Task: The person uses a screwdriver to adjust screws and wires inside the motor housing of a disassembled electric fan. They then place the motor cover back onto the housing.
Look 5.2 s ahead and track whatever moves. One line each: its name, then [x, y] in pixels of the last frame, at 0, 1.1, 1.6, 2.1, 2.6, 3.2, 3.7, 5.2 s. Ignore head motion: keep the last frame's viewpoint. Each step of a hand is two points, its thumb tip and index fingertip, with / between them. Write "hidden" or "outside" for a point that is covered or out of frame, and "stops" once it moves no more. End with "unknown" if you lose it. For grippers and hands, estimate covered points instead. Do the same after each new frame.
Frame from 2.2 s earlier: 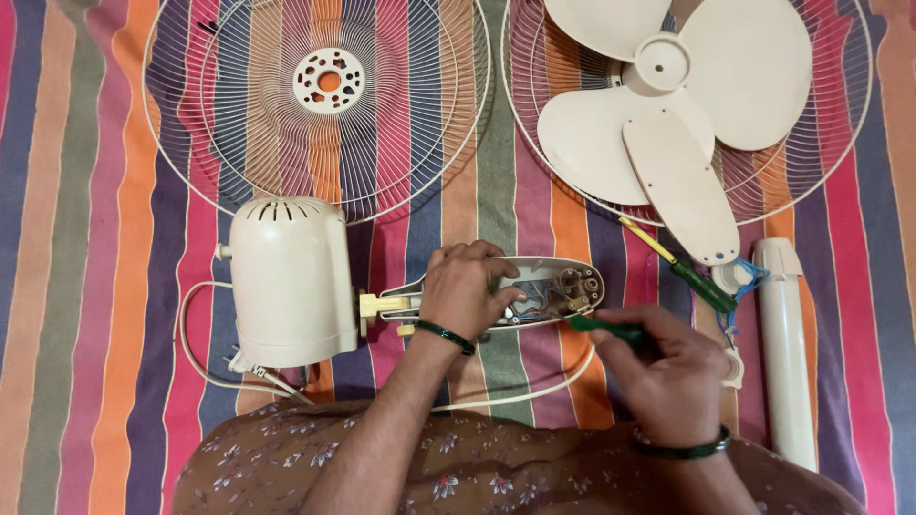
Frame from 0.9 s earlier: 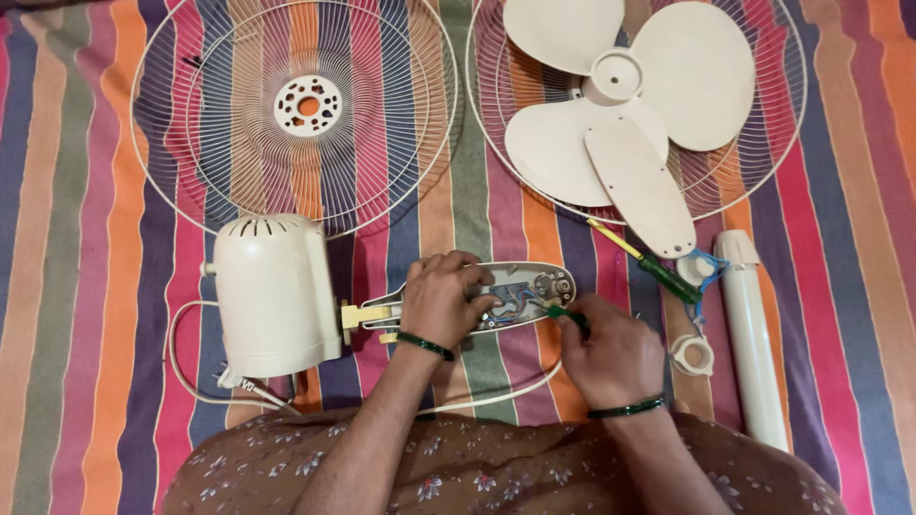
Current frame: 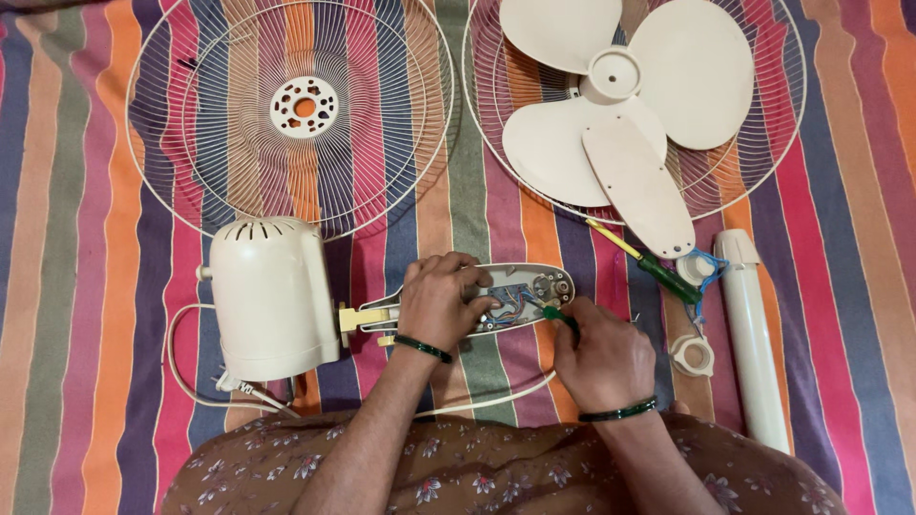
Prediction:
green-handled screwdriver: [561, 318] [568, 309] [552, 301] [543, 313] [533, 310] [531, 313] [500, 325] [482, 307]
left hand: [492, 307]/[487, 287] [479, 303]/[490, 281] [474, 302]/[489, 280] [467, 303]/[490, 283] [461, 301]/[485, 282] [459, 301]/[483, 285] [456, 300]/[481, 285] [456, 307]/[468, 308]
right hand: [560, 322]/[568, 314] [565, 311]/[569, 298] [551, 303]/[553, 289] [539, 317]/[540, 302] [530, 313]/[534, 299] [529, 316]/[533, 300] [497, 334]/[494, 313] [486, 316]/[488, 298]

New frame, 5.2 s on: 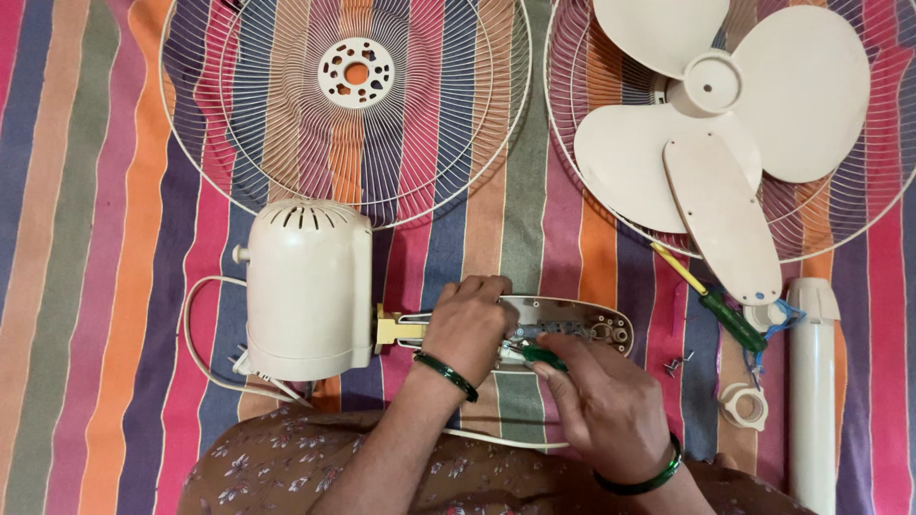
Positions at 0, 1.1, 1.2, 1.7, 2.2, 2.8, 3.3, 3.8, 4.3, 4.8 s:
cream fan motor with open neck housing: [356, 308] [356, 308] [358, 309] [356, 307] [358, 306] [369, 304] [372, 298] stops
right hand: [542, 367]/[546, 345] [546, 347]/[570, 350] [547, 346]/[570, 351] [549, 340]/[573, 344] [559, 332]/[582, 338] [556, 398]/[535, 354] [551, 377]/[555, 366] [546, 356]/[551, 351] [555, 343]/[563, 342] [550, 384]/[548, 354]

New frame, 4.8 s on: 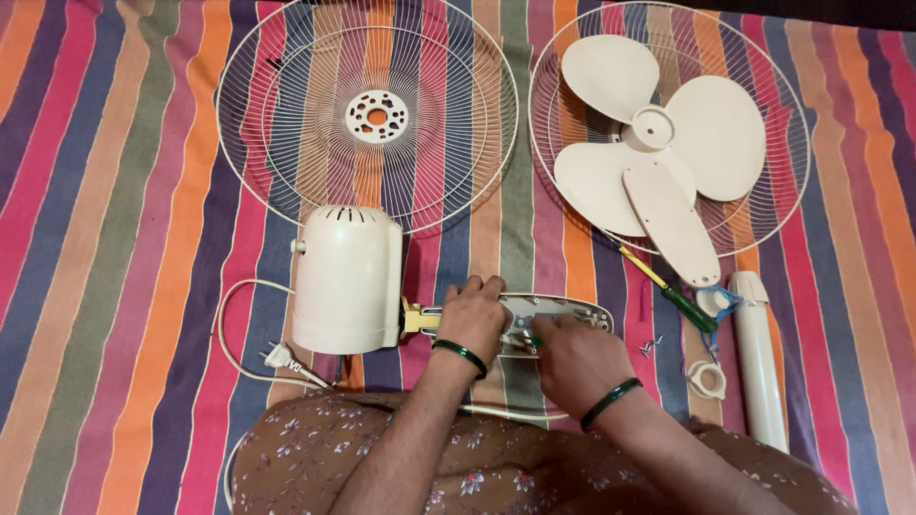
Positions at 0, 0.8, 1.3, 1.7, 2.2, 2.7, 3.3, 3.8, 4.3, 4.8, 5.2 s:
green-handled screwdriver: [534, 340] [565, 341] [586, 341] [561, 341] [575, 330] [561, 331] [565, 331] [535, 358] [533, 349] [578, 317] [566, 322]
left hand: [490, 329]/[499, 331] [491, 329]/[500, 328] [493, 331]/[512, 325] [497, 332]/[511, 329] [491, 338]/[514, 330] [508, 327]/[517, 320] [507, 324]/[513, 319] [512, 318]/[515, 315] [505, 325]/[514, 315] stops
right hand: [545, 354]/[540, 332] [548, 331]/[552, 328] [577, 342]/[578, 331] [561, 346]/[558, 336] [571, 332]/[571, 319] [559, 334]/[560, 323] [560, 333]/[561, 320] [531, 363]/[526, 346] [525, 352]/[526, 336] [568, 321]/[567, 311] [557, 328]/[557, 312]

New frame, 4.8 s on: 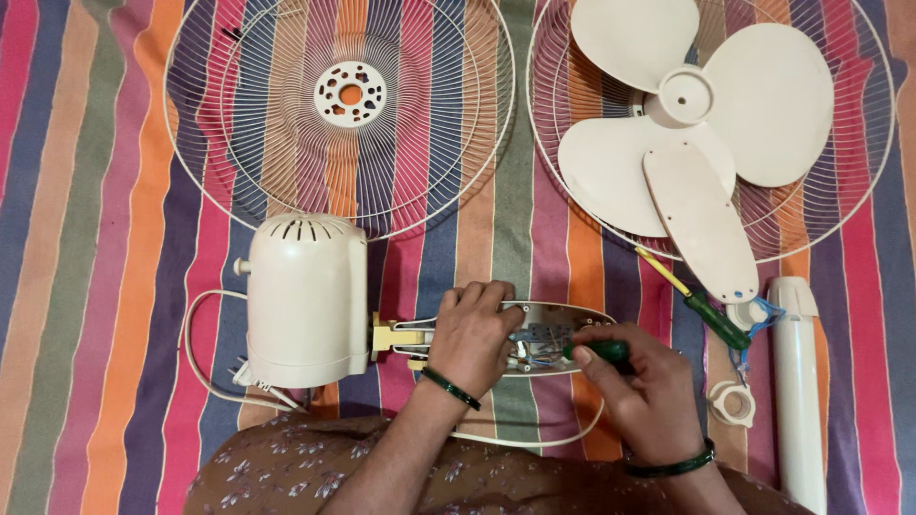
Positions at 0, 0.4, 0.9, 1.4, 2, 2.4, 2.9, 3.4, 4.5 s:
green-handled screwdriver: [594, 351] [577, 357] [571, 360] [580, 355] [582, 365] [633, 341] [631, 339] [688, 308] [600, 320]
left hand: [503, 342]/[516, 324] [505, 342]/[516, 326] [504, 346]/[515, 328] [503, 347]/[518, 327] [499, 344]/[517, 322] [512, 321]/[511, 275] [489, 317]/[505, 300] [477, 283]/[498, 255] [507, 301]/[535, 262]
right hand: [580, 354]/[581, 340] [565, 365]/[568, 342] [558, 370]/[561, 344] [566, 362]/[572, 342] [570, 368]/[574, 349] [613, 340]/[617, 330] [611, 341]/[613, 331] [697, 300]/[687, 292] [599, 330]/[590, 304]

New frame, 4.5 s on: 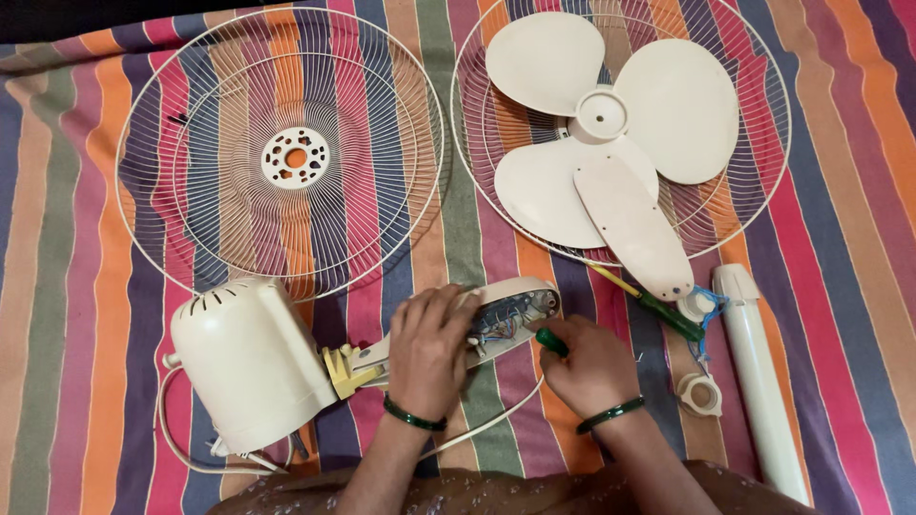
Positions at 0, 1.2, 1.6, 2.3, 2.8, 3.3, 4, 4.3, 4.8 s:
green-handled screwdriver: [548, 339] [612, 293] [614, 298] [584, 307] [577, 313] [576, 312] [556, 313] stops
left hand: [457, 335]/[474, 295] [496, 345]/[527, 312] [508, 353]/[532, 316] [505, 352]/[527, 323] stops
right hand: [548, 349]/[538, 326] [592, 295]/[587, 295] [612, 284]/[606, 290] [583, 306]/[591, 294] [575, 313]/[583, 302] [575, 313]/[582, 302] [566, 319]/[568, 311] [550, 330]/[559, 319] [553, 324]/[557, 316]

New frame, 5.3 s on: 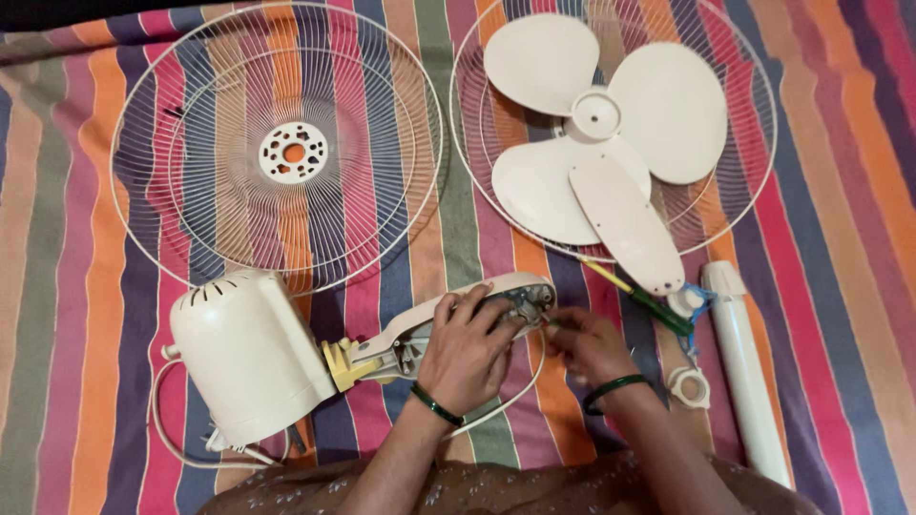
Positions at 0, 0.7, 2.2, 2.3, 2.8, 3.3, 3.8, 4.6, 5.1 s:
left hand: [502, 346]/[521, 317] [487, 331]/[493, 283] [486, 331]/[492, 281] [485, 327]/[491, 279] [483, 327]/[492, 280] [487, 323]/[493, 276] stops

